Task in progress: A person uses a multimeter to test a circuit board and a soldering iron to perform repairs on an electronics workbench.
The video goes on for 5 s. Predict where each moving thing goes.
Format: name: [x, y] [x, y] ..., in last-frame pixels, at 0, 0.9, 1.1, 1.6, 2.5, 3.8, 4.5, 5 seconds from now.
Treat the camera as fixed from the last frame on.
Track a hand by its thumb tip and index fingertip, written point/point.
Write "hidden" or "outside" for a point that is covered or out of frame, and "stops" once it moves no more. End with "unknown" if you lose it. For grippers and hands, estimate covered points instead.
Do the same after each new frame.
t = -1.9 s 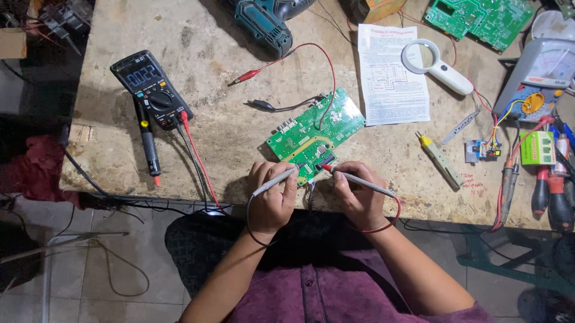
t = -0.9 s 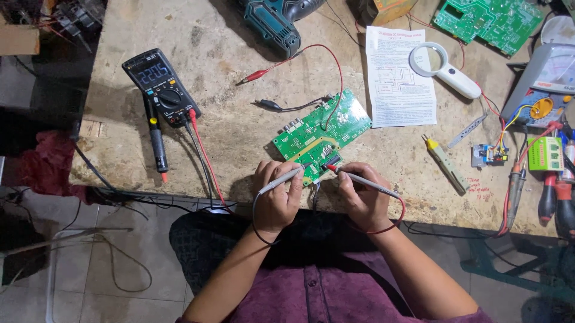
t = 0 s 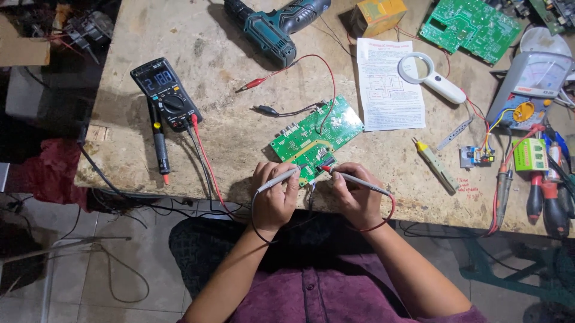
grey multimeter probe with black tip: [278, 179] [278, 180] [278, 179] [279, 177] [277, 175] [274, 176] [274, 177] [225, 158]
grey multimeter probe with red tip: [356, 180] [357, 179] [356, 178] [357, 176] [356, 176] [355, 178] [355, 178] [252, 176]
left hand: [296, 170]/[294, 167] [297, 170]/[295, 167] [296, 170]/[294, 167] [294, 172]/[292, 168] [296, 171]/[293, 171] [299, 171]/[297, 170] [298, 172]/[296, 170] [221, 157]/[222, 154]
right hand: [334, 172]/[334, 170] [337, 169]/[338, 166] [336, 169]/[337, 167] [338, 169]/[338, 166] [338, 170]/[337, 167] [337, 170]/[338, 167] [337, 171]/[338, 168] [253, 178]/[243, 172]

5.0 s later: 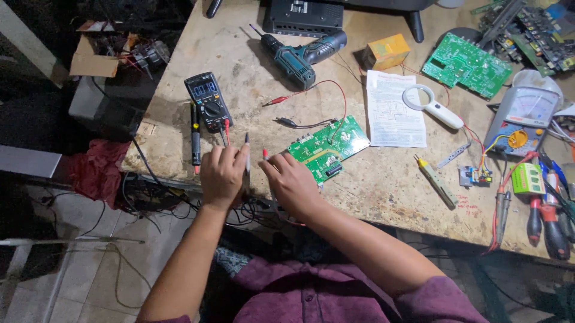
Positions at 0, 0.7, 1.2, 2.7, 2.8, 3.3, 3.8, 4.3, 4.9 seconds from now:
grey multimeter probe with red tip: [269, 171] [271, 157] stops
black soldering iron: hidden outside outside [386, 158] [386, 159] [386, 161] [384, 164] [386, 161] [403, 136]
left hand: [245, 150]/[247, 147] [326, 205]/[324, 203] [394, 230]/[392, 224] [334, 134]/[331, 136] [333, 134]/[331, 135] [334, 135]/[331, 136] [332, 135]/[330, 135] [328, 129]/[325, 130] [289, 93]/[285, 96]
right hand: [270, 171]/[263, 164] outside outside [392, 158]/[387, 156] [392, 159]/[387, 155] [389, 163]/[386, 159] [387, 164]/[385, 159] [390, 162]/[386, 158] [405, 137]/[403, 131]

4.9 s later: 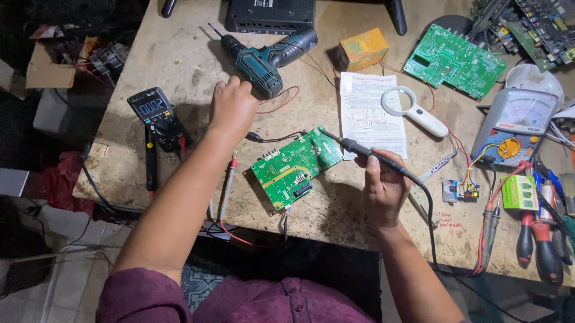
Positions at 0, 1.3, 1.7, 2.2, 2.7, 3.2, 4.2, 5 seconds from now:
black soldering iron: [370, 154] [357, 151] stops
red alligator clip wire: [292, 88] [285, 100] [285, 100] [285, 100] [285, 100] [285, 100] [285, 100] [290, 103]
black alligator clip wire: [276, 139] [294, 133] [294, 133] [294, 133] [294, 133] [294, 133] [293, 133] [285, 112]
left hand: [252, 101]/[248, 105] [295, 136]/[290, 136] [294, 136]/[290, 136] [295, 136]/[289, 136] [294, 137]/[289, 136] [293, 136]/[289, 136] [293, 136]/[289, 136] [282, 119]/[280, 118]
right hand: [371, 157]/[370, 149] [358, 151]/[357, 144] stops

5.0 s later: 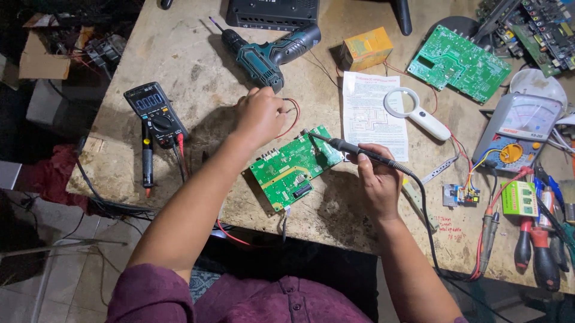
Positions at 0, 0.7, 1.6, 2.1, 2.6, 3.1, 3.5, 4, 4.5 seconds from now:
black soldering iron: [360, 151] outside hidden hidden hidden hidden hidden hidden hidden
black alligator clip wire: [287, 110] [266, 103] [277, 113] [274, 120] stops
left hand: [284, 117]/[282, 116] [273, 116]/[269, 108] [273, 120]/[277, 110] [264, 218]/[245, 198] [269, 198]/[258, 179] [263, 203]/[252, 183] [261, 207]/[243, 184] [271, 228]/[241, 204] [258, 208]/[224, 188]
right hand: [362, 154]/[360, 144] outside outside unknown

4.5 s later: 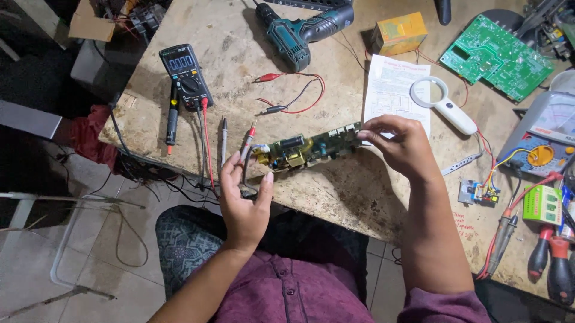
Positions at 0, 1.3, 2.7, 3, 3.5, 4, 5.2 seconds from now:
left hand: [268, 175]/[239, 152] [271, 165]/[254, 132] [268, 161]/[254, 135] [273, 157]/[256, 136] [280, 148]/[256, 132] [280, 150]/[250, 125] [274, 154]/[247, 126]

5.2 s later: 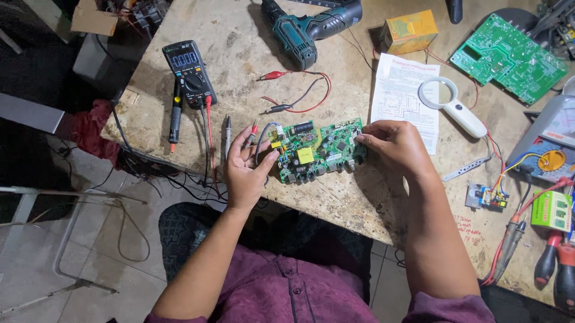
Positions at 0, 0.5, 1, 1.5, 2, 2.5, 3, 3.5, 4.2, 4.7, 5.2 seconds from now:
left hand: [278, 155]/[251, 127] [278, 155]/[252, 127] [278, 154]/[253, 128] [277, 153]/[254, 128] [277, 152]/[256, 128] [278, 152]/[259, 130] [277, 153]/[260, 131] [277, 154]/[259, 131] [278, 154]/[262, 131] [278, 160]/[259, 132] [237, 167]/[222, 158]

